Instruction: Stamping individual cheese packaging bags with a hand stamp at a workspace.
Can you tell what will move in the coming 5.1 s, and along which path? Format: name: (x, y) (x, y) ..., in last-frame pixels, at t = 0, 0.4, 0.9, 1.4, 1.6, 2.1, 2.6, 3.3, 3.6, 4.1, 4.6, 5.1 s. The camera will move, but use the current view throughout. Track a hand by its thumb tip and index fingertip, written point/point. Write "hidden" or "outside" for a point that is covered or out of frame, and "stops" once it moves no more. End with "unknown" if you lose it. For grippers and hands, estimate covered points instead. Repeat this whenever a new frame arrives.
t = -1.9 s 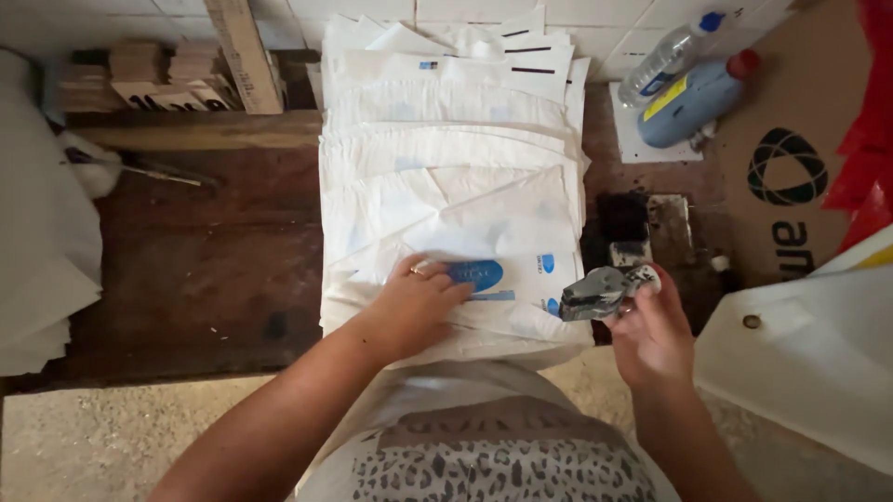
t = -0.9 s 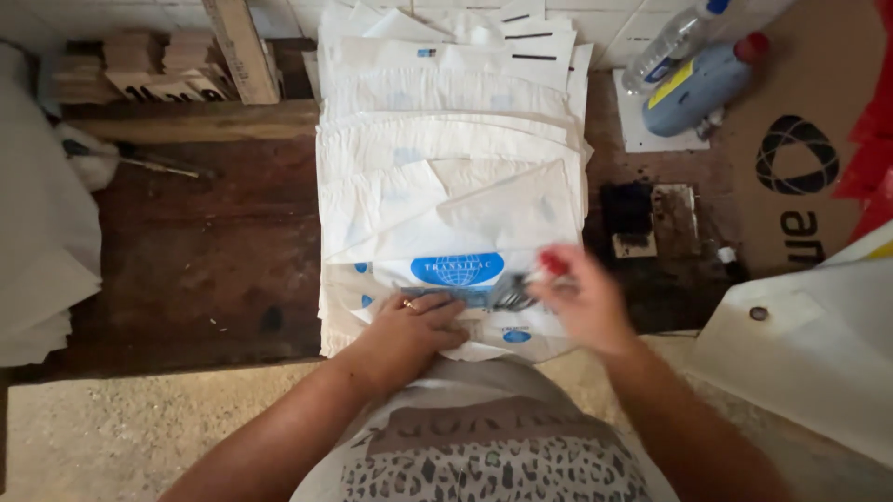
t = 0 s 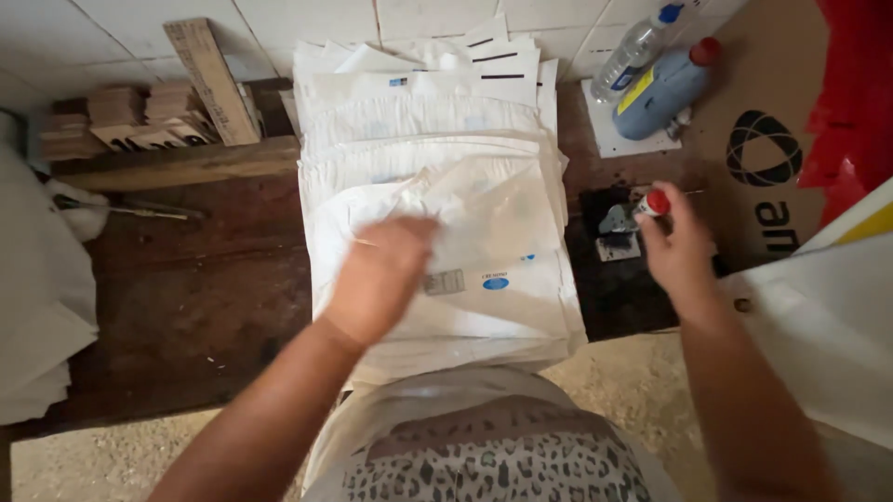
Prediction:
metal hand stamp with red knob: (632, 215) (651, 199) (492, 270) (547, 234) (553, 259) (482, 276) (550, 224) (523, 234) (643, 194) (633, 211) (546, 264) (504, 252)
white cheese bag with blue logo: (453, 286) (453, 286) (453, 286) (442, 280) (438, 269) (436, 241) hidden hidden hidden hidden hidden hidden
white cheese bag with blue logo: hidden hidden hidden hidden (436, 301) (436, 301) (441, 274) (433, 259) hidden hidden hidden hidden
white cheese bag with blue logo: hidden hidden hidden hidden hidden hidden hidden (449, 298) (459, 280) (443, 257) (441, 223) hidden
left hand: (420, 246)/(421, 228) (456, 321)/(447, 297) (435, 333)/(435, 263) (419, 299)/(422, 290) (419, 285)/(420, 284) (418, 271)/(420, 265) (430, 297)/(431, 287) (421, 336)/(439, 291) (427, 328)/(436, 292) (422, 277)/(423, 272) (415, 254)/(407, 250) (416, 341)/(428, 305)
right hand: (635, 220)/(656, 187) (658, 204)/(689, 177) (492, 283)/(505, 249) (565, 236)/(584, 197) (577, 261)/(595, 221) (484, 287)/(495, 253) (565, 225)/(585, 187) (535, 231)/(550, 196) (651, 199)/(679, 166) (636, 220)/(657, 186) (561, 264)/(577, 227) (509, 262)/(522, 222)

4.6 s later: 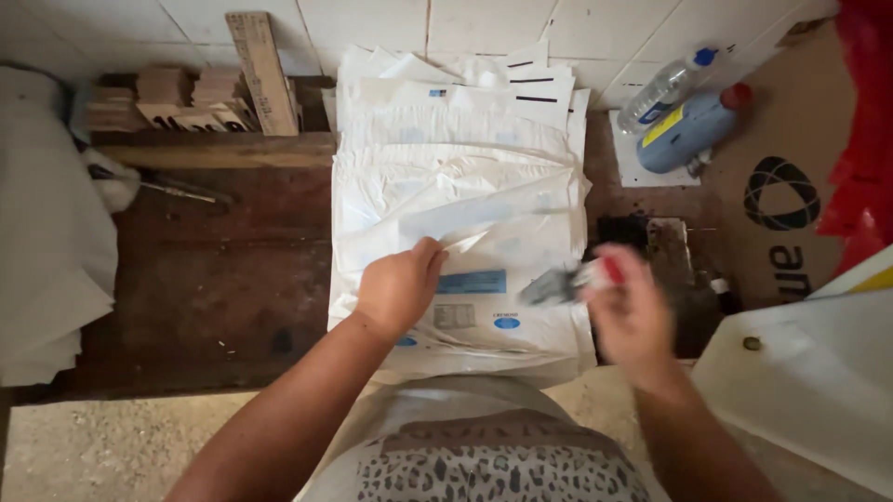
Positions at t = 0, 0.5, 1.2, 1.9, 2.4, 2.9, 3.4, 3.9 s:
metal hand stamp with red knob: (569, 282) (528, 267) (517, 305) (577, 271) (509, 303) (654, 237) (650, 244) (676, 231)
white cheese bag with blue logo: (463, 300) (463, 300) (473, 255) hidden hidden hidden hidden hidden
white cheese bag with blue logo: hidden hidden (460, 311) (462, 304) (462, 269) hidden hidden hidden
white cheese bag with blue logo: hidden hidden hidden hidden (459, 323) (465, 306) (470, 307) (466, 228)
left hand: (440, 260)/(432, 256) (429, 347)/(445, 311) (446, 281)/(440, 276) (421, 319)/(423, 316) (414, 306)/(427, 292) (415, 374)/(433, 327) (423, 332)/(426, 330) (409, 224)/(407, 222)
right hand: (584, 283)/(604, 250) (531, 276)/(548, 240) (518, 322)/(532, 290) (597, 265)/(612, 238) (503, 316)/(518, 285) (666, 243)/(695, 213) (654, 249)/(678, 222) (687, 229)/(717, 209)

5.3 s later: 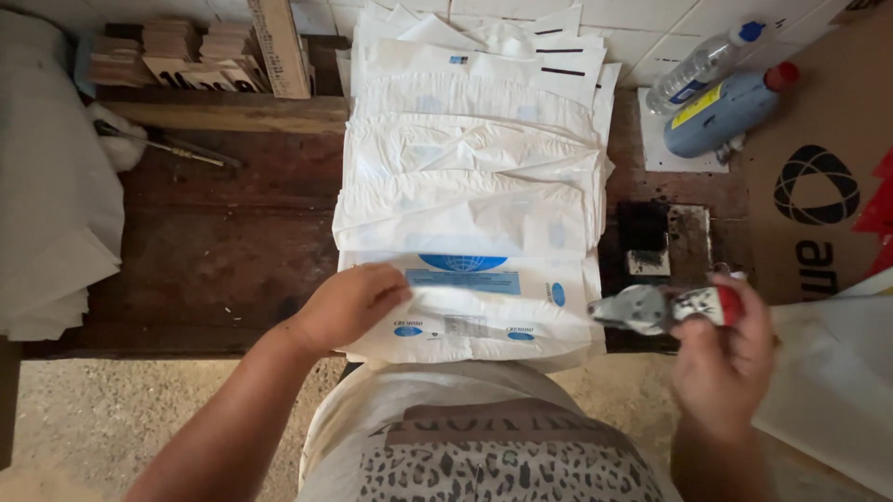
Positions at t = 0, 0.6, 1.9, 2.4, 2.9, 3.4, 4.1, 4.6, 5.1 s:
metal hand stamp with red knob: (663, 308) (521, 295) (674, 229) (593, 280) (563, 242) (654, 275) (607, 289) (527, 266) (680, 218)
white cheese bag with blue logo: (467, 290) (472, 213) hidden hidden hidden hidden hidden hidden hidden
white cheese bag with blue logo: (467, 332) (467, 332) (529, 269) (492, 211) hidden hidden hidden hidden hidden
white cheese bag with blue logo: hidden hidden hidden (481, 285) (481, 285) (485, 279) (479, 242) hidden hidden
left hand: (407, 292)/(399, 301) (425, 347)/(441, 317) (394, 298)/(399, 296) (355, 188)/(349, 178) (428, 321)/(440, 291) (436, 303)/(429, 301) (441, 269)/(431, 267) (478, 312)/(485, 288) (445, 326)/(466, 310)
right hand: (691, 327)/(711, 290) (517, 310)/(530, 277) (679, 240)/(706, 213) (619, 283)/(648, 245) (572, 250)/(591, 212) (685, 286)/(705, 252) (626, 303)/(645, 264) (525, 275)/(540, 242) (690, 230)/(726, 195)

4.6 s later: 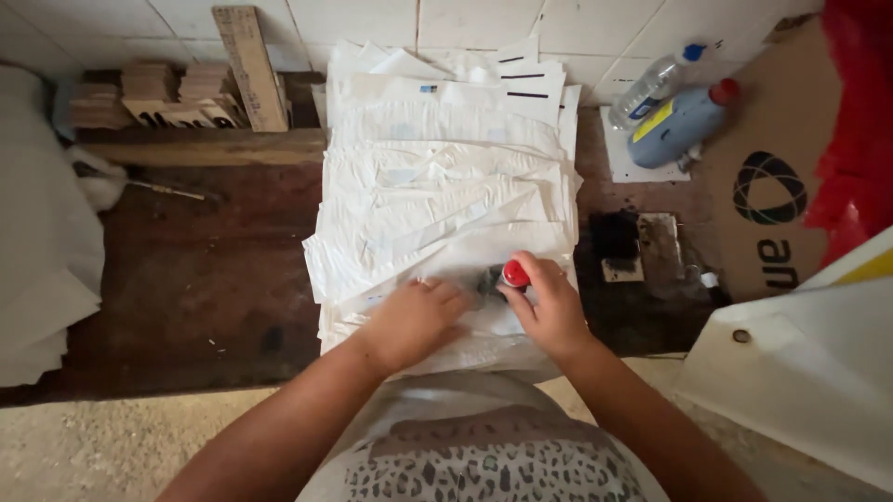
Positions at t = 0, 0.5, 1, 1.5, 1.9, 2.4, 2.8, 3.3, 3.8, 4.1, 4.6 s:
metal hand stamp with red knob: (502, 278) (641, 225) (645, 241) (669, 231) (593, 289) (537, 270) (669, 233) (647, 234) (632, 246) (514, 293) (599, 276)
white cheese bag with blue logo: (463, 293) (467, 295) (473, 292) (480, 280) (471, 240) hidden hidden hidden hidden hidden hidden
white cheese bag with blue logo: hidden hidden hidden hidden (465, 299) (465, 299) (471, 291) (479, 246) (462, 225) hidden hidden
left hand: (458, 326)/(464, 302) (427, 341)/(447, 324) (425, 332)/(423, 326) (436, 312)/(425, 305) (426, 266)/(413, 265) (422, 340)/(441, 300) (428, 313)/(429, 304) (427, 267)/(420, 261) (428, 264)/(419, 218) (427, 335)/(442, 296) (433, 311)/(426, 304)
right hand: (501, 287)/(513, 254) (650, 235)/(680, 201) (649, 246)/(671, 218) (684, 238)/(712, 213) (610, 292)/(629, 250) (545, 276)/(559, 240) (681, 237)/(708, 211) (649, 241)/(672, 214) (643, 252)/(670, 219) (510, 303)/(520, 273) (622, 285)/(646, 249)

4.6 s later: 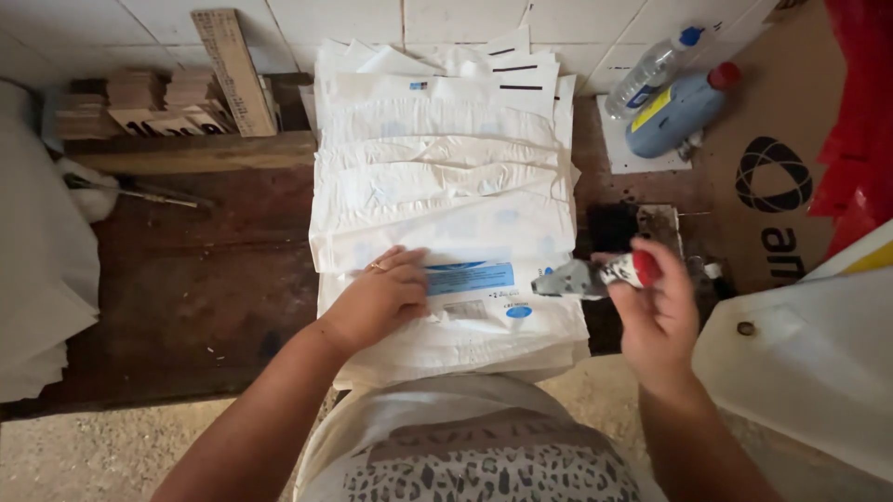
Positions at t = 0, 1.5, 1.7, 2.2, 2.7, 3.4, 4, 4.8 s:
metal hand stamp with red knob: (596, 276) (669, 226) (648, 232) (649, 226) (516, 311) (638, 287) (498, 293) (662, 231)
white cheese bag with blue logo: (463, 296) (464, 266) hidden hidden hidden hidden hidden hidden
white cheese bag with blue logo: hidden (468, 318) (469, 318) (469, 291) (457, 237) hidden hidden hidden
white cheese bag with blue logo: hidden hidden hidden (470, 319) (470, 319) (451, 310) (440, 260) hidden
left hand: (430, 316)/(423, 309) (411, 365)/(424, 341) (420, 345)/(420, 340) (414, 316)/(415, 306) (437, 328)/(436, 255) (394, 345)/(394, 342) (413, 277)/(416, 284) (371, 363)/(402, 333)
right hand: (620, 285)/(644, 248) (676, 234)/(701, 201) (655, 240)/(678, 211) (655, 233)/(677, 206) (517, 325)/(527, 292) (655, 303)/(687, 266) (499, 304)/(510, 273) (667, 239)/(693, 209)

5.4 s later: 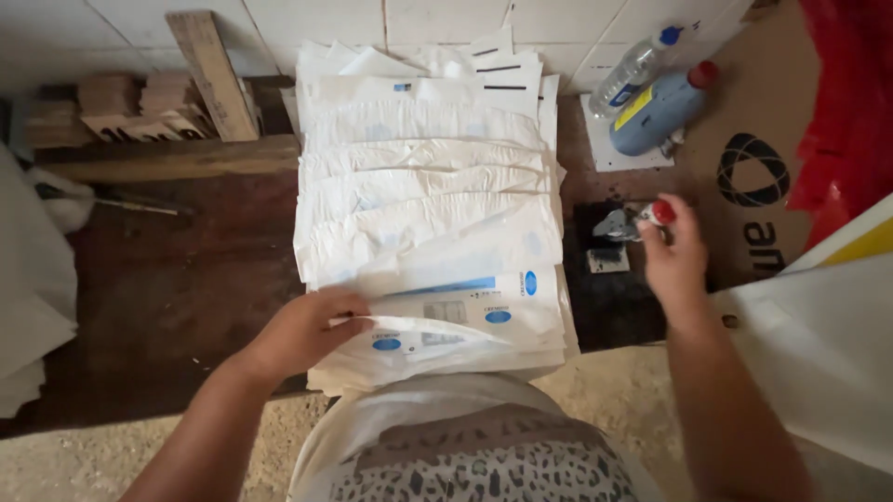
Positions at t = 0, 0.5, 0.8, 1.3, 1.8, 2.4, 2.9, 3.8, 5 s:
metal hand stamp with red knob: (633, 220) (604, 281) (541, 315) (497, 309) (553, 250) (622, 238) (625, 220) (584, 276) (654, 236)
white cheese bag with blue logo: (444, 303) (444, 304) (438, 279) (432, 206) hidden hidden hidden hidden hidden
white cheese bag with blue logo: hidden (405, 339) (405, 339) (405, 339) (429, 307) (446, 260) (422, 222) hidden hidden
white cheese bag with blue logo: hidden hidden hidden hidden hidden (438, 312) (438, 312) (433, 308) (437, 243)
left hand: (364, 327)/(366, 319) (375, 328)/(354, 324) (373, 293)/(364, 300) (373, 190)/(354, 188) (369, 367)/(387, 323) (374, 283)/(377, 281) (397, 280)/(374, 205) (379, 330)/(378, 327) (389, 359)/(391, 357)
right hand: (639, 227)/(662, 200) (618, 289)/(647, 248) (553, 326)/(571, 284) (497, 321)/(509, 288) (567, 258)/(584, 220) (626, 243)/(646, 215) (635, 220)/(653, 190) (600, 282)/(624, 246) (662, 241)/(688, 210)

